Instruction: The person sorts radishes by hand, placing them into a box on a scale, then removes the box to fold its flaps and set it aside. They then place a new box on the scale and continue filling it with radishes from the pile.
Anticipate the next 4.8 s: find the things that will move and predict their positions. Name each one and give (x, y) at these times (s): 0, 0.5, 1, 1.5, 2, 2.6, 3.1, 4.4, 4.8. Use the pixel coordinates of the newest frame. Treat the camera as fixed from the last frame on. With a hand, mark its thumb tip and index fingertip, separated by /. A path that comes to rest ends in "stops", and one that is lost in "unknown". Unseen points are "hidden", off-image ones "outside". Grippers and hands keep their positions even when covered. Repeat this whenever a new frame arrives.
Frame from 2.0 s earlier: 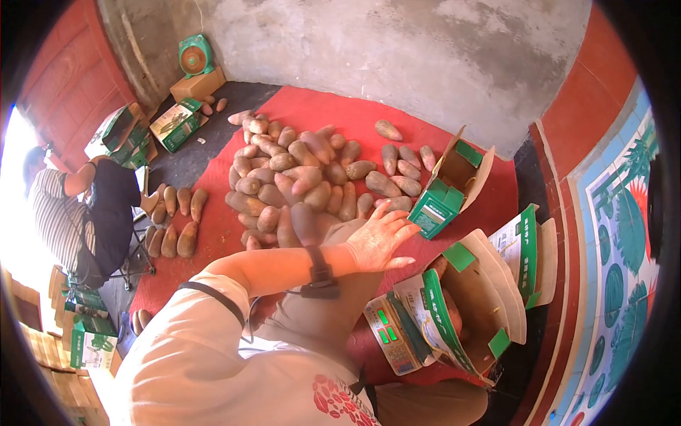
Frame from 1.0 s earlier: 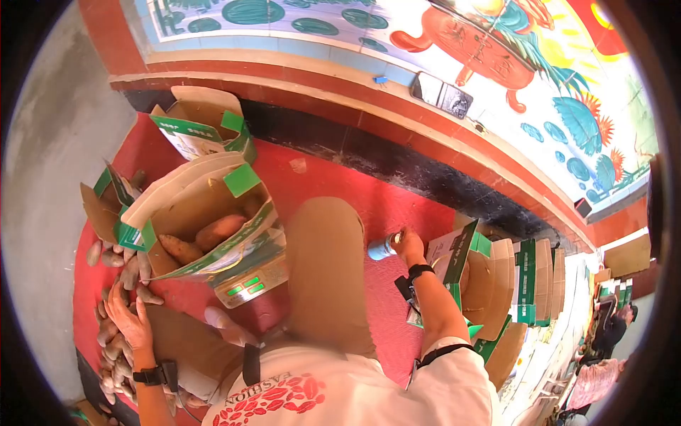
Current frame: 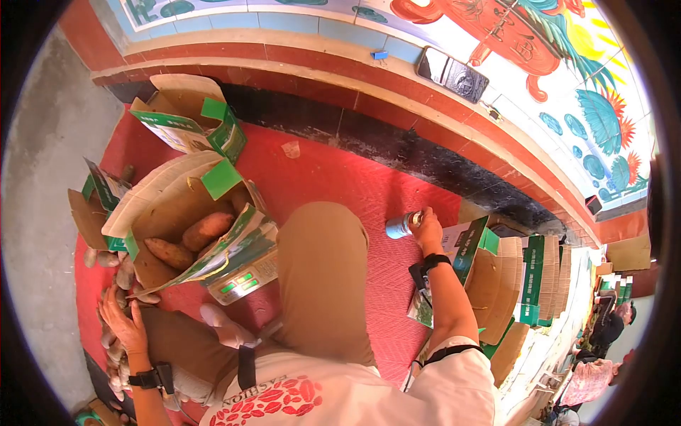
blue-grey water bottle with metal cap: (403, 225) (436, 209) (451, 200) (449, 194) stops
right hand: (411, 225)/(423, 209) (447, 200)/(460, 196) (462, 195)/(474, 189) (460, 187)/(472, 181) (461, 200)/(477, 188) (426, 254)/(437, 244) (416, 270)/(419, 265) (406, 259)/(408, 259) (411, 264)/(413, 263)

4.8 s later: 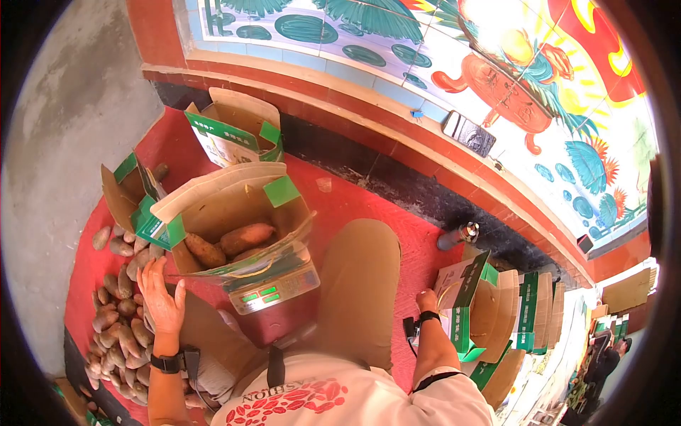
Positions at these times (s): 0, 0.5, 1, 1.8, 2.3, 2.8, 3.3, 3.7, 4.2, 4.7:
left hand: (182, 280)/(161, 259) (184, 281)/(163, 260) (185, 280)/(167, 259) (185, 279)/(172, 261) stops
right hand: (421, 292)/(423, 293) (429, 302)/(431, 303) (421, 307)/(423, 307) (424, 313)/(427, 311) (424, 310)/(426, 306) (425, 293)/(429, 287) (428, 296)/(431, 292) (427, 294)/(431, 289) (418, 306)/(420, 302) (415, 335)/(417, 333)

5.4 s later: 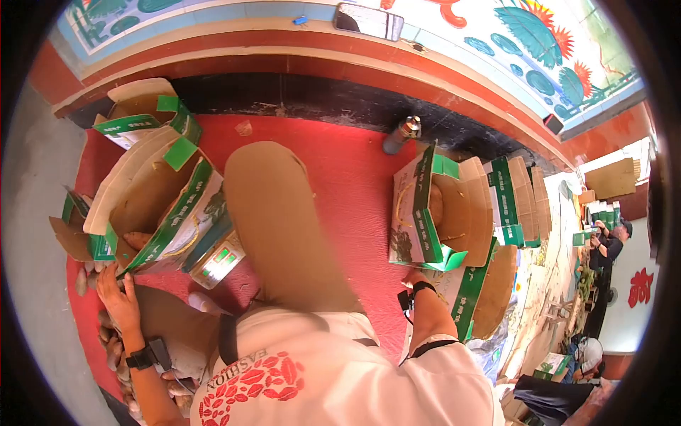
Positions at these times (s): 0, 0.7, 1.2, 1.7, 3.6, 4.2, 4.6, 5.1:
right hand: (399, 279)/(407, 277) (417, 294)/(419, 293) (420, 301)/(423, 302) (419, 300)/(426, 302) unknown

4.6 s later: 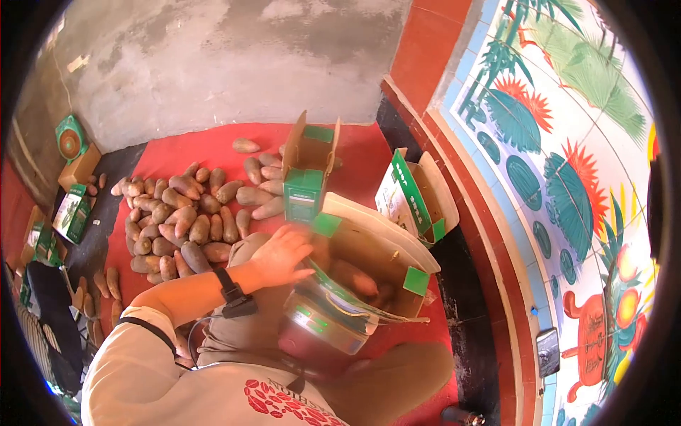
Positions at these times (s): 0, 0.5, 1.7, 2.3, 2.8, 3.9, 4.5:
right hand: (425, 409)/(435, 403) (427, 415)/(437, 410) outside outside outside outside outside

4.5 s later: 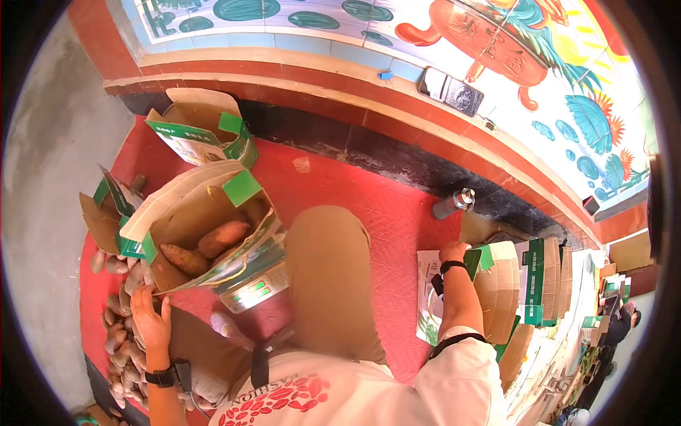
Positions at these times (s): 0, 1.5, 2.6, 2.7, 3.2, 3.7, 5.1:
open green carton with yellow cord handle: (471, 292) (471, 294) (487, 314) stops
left hand: (164, 300)/(150, 288) (165, 302)/(150, 289) (166, 308)/(149, 296) (166, 308)/(149, 295) (163, 311)/(143, 296) (166, 316)/(146, 299) (180, 300)/(171, 291)
right hand: (446, 249)/(449, 248) (414, 254)/(418, 246) (220, 228)/(222, 215) (219, 260)/(221, 242) (243, 248)/(246, 239) (216, 256)/(216, 241) (202, 206)/(208, 202)

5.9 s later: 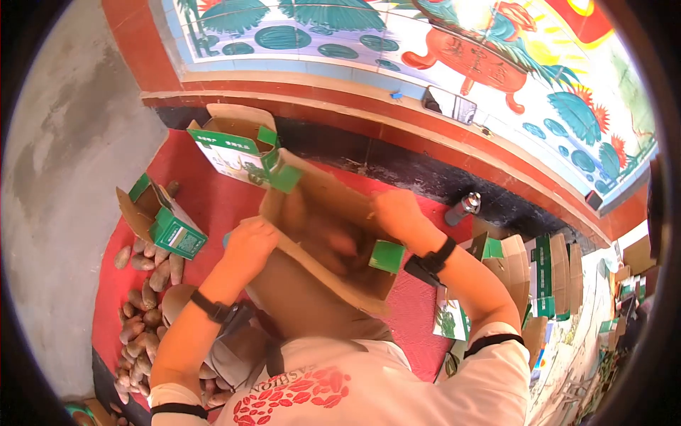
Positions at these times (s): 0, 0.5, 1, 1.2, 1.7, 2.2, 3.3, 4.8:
open green carton with several tubers: (328, 234) (434, 260) (429, 259) (428, 260) (431, 258) (437, 259) (432, 254) hidden
left hand: (273, 245)/(271, 244) (294, 232)/(297, 218) (196, 268)/(190, 256) (190, 274)/(182, 262) (188, 280)/(178, 268) (191, 279)/(181, 267) (187, 284)/(176, 274) (155, 248)/(146, 239)
right hand: (378, 211)/(380, 209) (473, 270)/(475, 272) (414, 216)/(423, 217) (367, 216)/(377, 213) (382, 243)/(385, 242) (394, 255)/(398, 253) (377, 224)/(380, 218) (231, 203)/(232, 198)

